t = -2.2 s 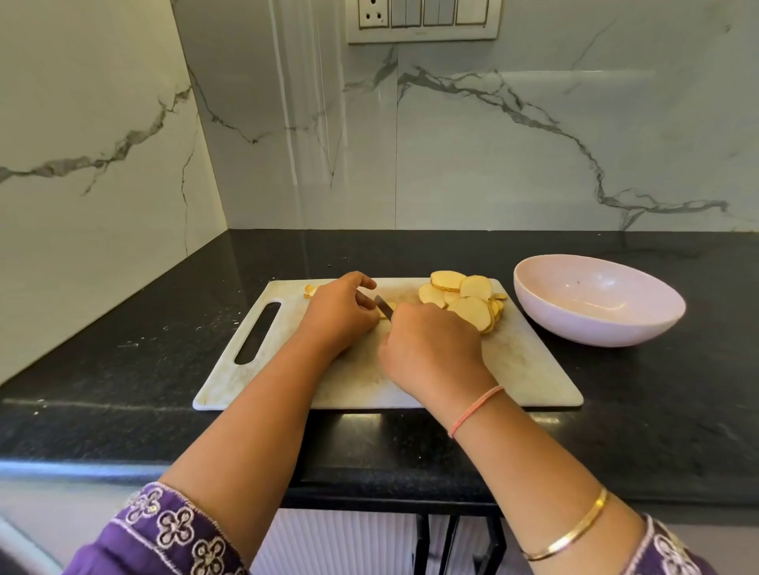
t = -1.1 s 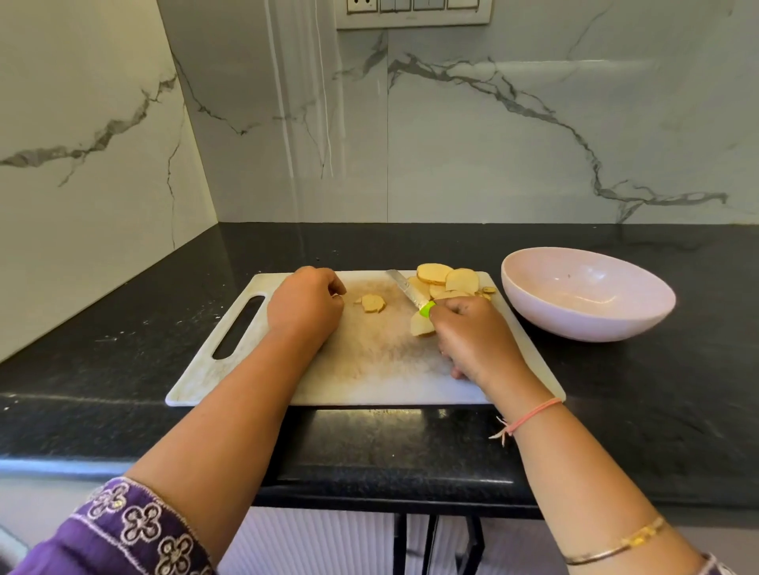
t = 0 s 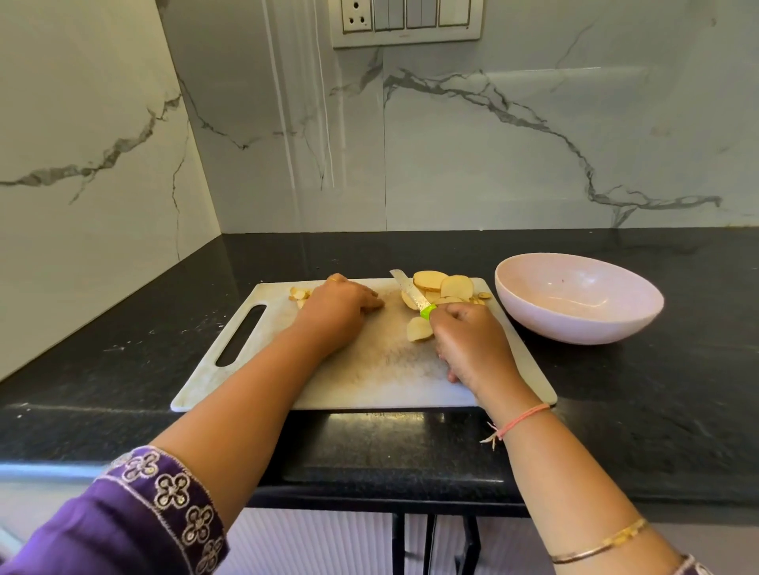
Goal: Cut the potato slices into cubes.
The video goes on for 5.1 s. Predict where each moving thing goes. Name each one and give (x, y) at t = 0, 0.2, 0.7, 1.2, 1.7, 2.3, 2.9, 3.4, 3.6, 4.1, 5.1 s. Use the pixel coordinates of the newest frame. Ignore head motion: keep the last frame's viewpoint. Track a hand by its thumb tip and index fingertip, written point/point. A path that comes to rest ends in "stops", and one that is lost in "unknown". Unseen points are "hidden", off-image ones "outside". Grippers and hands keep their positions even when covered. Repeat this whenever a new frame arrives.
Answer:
small knife with green handle: (416, 298) (415, 295) (422, 291) (426, 294) (422, 291) (397, 311) (378, 313) (385, 345) (397, 330) (371, 310) (375, 344)
small potato slice: (419, 330) (419, 330) (419, 330) (420, 326) (377, 301) (371, 316) stops
left hand: (361, 299)/(383, 293) (330, 297)/(353, 295) (349, 284)/(366, 273) (429, 333)/(417, 316) (378, 302)/(377, 292) (379, 316)/(373, 298) (373, 320)/(369, 297) (375, 320)/(367, 297) (378, 321)/(370, 297) (369, 321)/(371, 298) (369, 321)/(367, 298)
right hand: (436, 313)/(435, 336) (436, 313)/(436, 334) (441, 306)/(433, 322) (443, 309)/(436, 325) (441, 308)/(439, 328) (406, 319)/(408, 332) (386, 315)/(390, 320) (388, 354)/(410, 370) (403, 336)/(425, 360) (376, 320)/(381, 327) (377, 350)/(396, 369)

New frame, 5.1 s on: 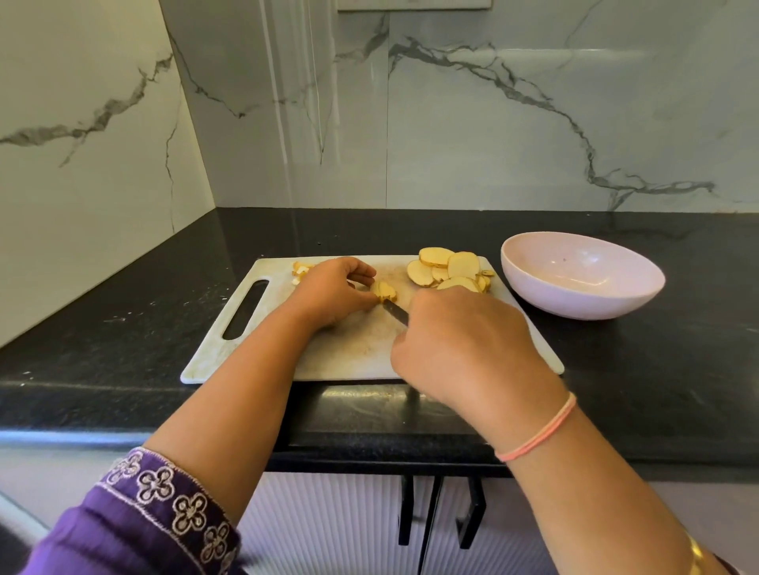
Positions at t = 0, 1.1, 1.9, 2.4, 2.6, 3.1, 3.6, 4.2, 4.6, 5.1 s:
small knife with green handle: (397, 312) (407, 288) (407, 297) (407, 287) (402, 280) (397, 288) (412, 293) (391, 287) (408, 301) (387, 286)
left hand: (380, 294)/(377, 270) (380, 291)/(380, 280) (384, 292)/(383, 273) (381, 288)/(383, 282) (383, 288)/(384, 287) (387, 287)/(385, 287) (375, 293)/(377, 283) (378, 286)/(378, 287) (374, 293)/(374, 280) (374, 285)/(376, 288)
right hand: (399, 318)/(419, 336) (415, 297)/(417, 309) (413, 309)/(417, 320) (412, 296)/(418, 314) (408, 286)/(412, 298) (401, 301)/(408, 310) (420, 301)/(437, 325) (393, 297)/(402, 304) (408, 309)/(430, 330) (393, 291)/(398, 298)

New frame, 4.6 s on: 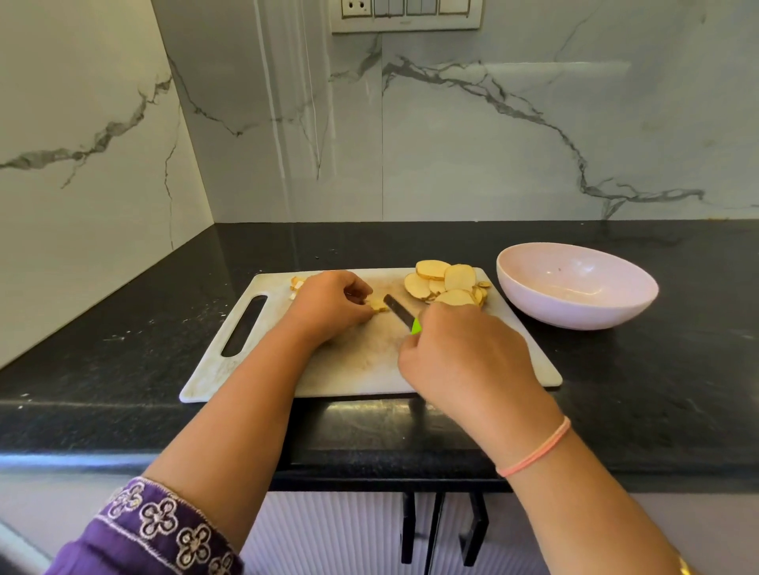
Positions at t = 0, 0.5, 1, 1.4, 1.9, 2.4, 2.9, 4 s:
small knife with green handle: (404, 315) (383, 300) (380, 299) (375, 300) (408, 312) (412, 297) (414, 299) (425, 295)
left hand: (371, 306)/(371, 293) (372, 298)/(373, 301) (371, 299)/(371, 299) (371, 299)/(370, 299) (352, 297)/(361, 286) (349, 290)/(361, 279) (345, 287)/(352, 279) (373, 284)/(373, 291)
right hand: (405, 323)/(426, 344) (390, 305)/(395, 311) (383, 308)/(391, 309) (380, 315)/(385, 322) (417, 313)/(419, 322) (424, 304)/(416, 303) (426, 306)/(417, 308) (438, 303)/(445, 331)

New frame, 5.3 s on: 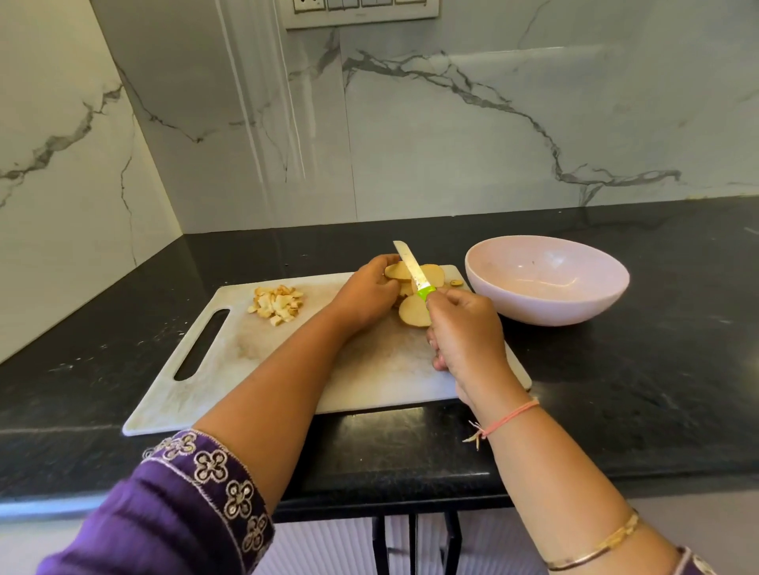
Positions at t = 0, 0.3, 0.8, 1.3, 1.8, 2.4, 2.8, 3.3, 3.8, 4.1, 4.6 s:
small knife with green handle: (416, 274) (420, 275) (422, 274) (408, 280) (382, 307) (369, 308) (381, 341) (367, 303) (363, 316) (371, 329) (385, 314)
thick oval potato slice: (401, 272) (409, 269) (382, 255) (365, 314) (355, 306) (354, 308) (355, 312) (355, 311) (350, 311) (357, 310) (359, 313)
left hand: (393, 280)/(400, 254) (406, 279)/(406, 256) (388, 260)/(372, 239) (364, 311)/(366, 281) (367, 317)/(358, 268) (368, 317)/(353, 274) (364, 319)/(352, 280) (367, 320)/(346, 270) (359, 319)/(339, 265) (362, 321)/(343, 266) (363, 321)/(345, 270)
right hand: (432, 295)/(415, 307) (433, 297)/(420, 312) (435, 297)/(417, 304) (422, 300)/(413, 317) (391, 311)/(395, 324) (376, 312)/(380, 315) (387, 341)/(410, 364) (376, 310)/(385, 318) (366, 316)/(378, 322) (372, 342)/(380, 353) (396, 319)/(406, 338)

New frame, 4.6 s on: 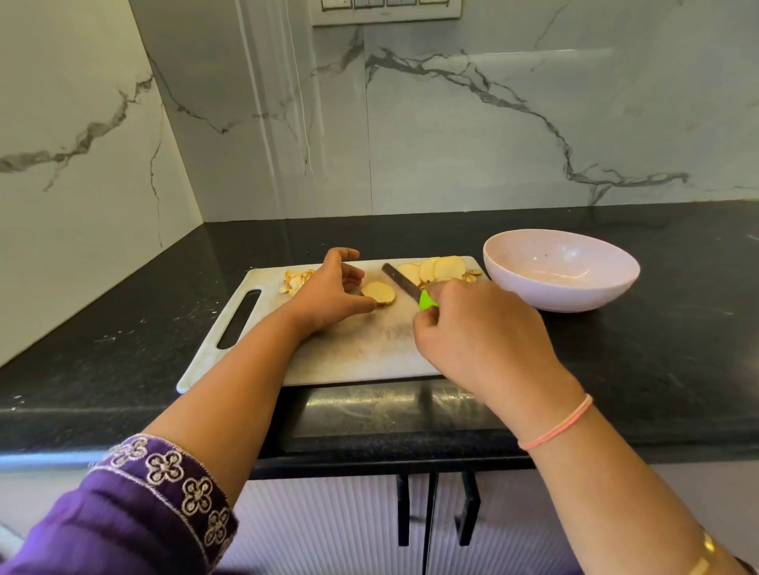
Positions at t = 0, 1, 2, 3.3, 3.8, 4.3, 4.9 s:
small knife with green handle: (412, 288) (382, 306) (405, 294) (397, 284) (389, 282) (389, 288) (406, 284)
left hand: (379, 302)/(361, 253) (371, 292)/(353, 246) (374, 294)/(373, 259) (381, 289)/(361, 266) (382, 288)/(360, 272) stops
right hand: (422, 293)/(430, 311) (388, 319)/(394, 323) (412, 294)/(420, 311) (400, 287)/(409, 303) (397, 285)/(406, 294) (391, 301)/(403, 315) (417, 288)/(435, 315)

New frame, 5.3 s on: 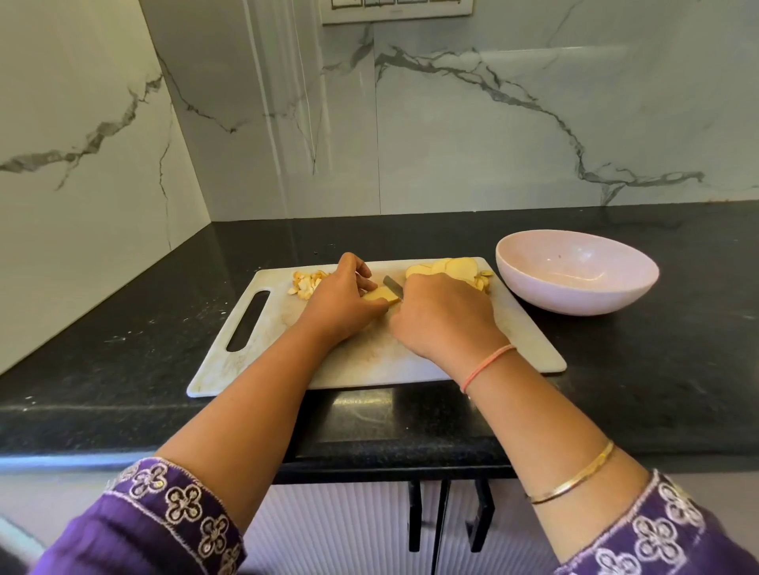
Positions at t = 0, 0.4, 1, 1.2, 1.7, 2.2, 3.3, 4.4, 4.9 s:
small knife with green handle: (394, 287) (406, 315) (385, 286) (386, 291) (395, 321) (385, 291) (396, 298) (378, 321) (420, 287)
left hand: (390, 296)/(369, 276) (389, 298)/(370, 276) (385, 300)/(365, 276) (385, 302)/(366, 279) (381, 302)/(362, 281) (378, 305)/(355, 284) (366, 306)/(350, 285) (363, 299)/(348, 280) (372, 299)/(360, 280)
right hand: (402, 297)/(406, 301) (410, 334)/(419, 345) (391, 301)/(395, 307) (393, 314)/(393, 322) (400, 349)/(397, 351) (390, 306)/(396, 312) (405, 306)/(409, 312) (382, 346)/(386, 360) (434, 299)/(429, 292)

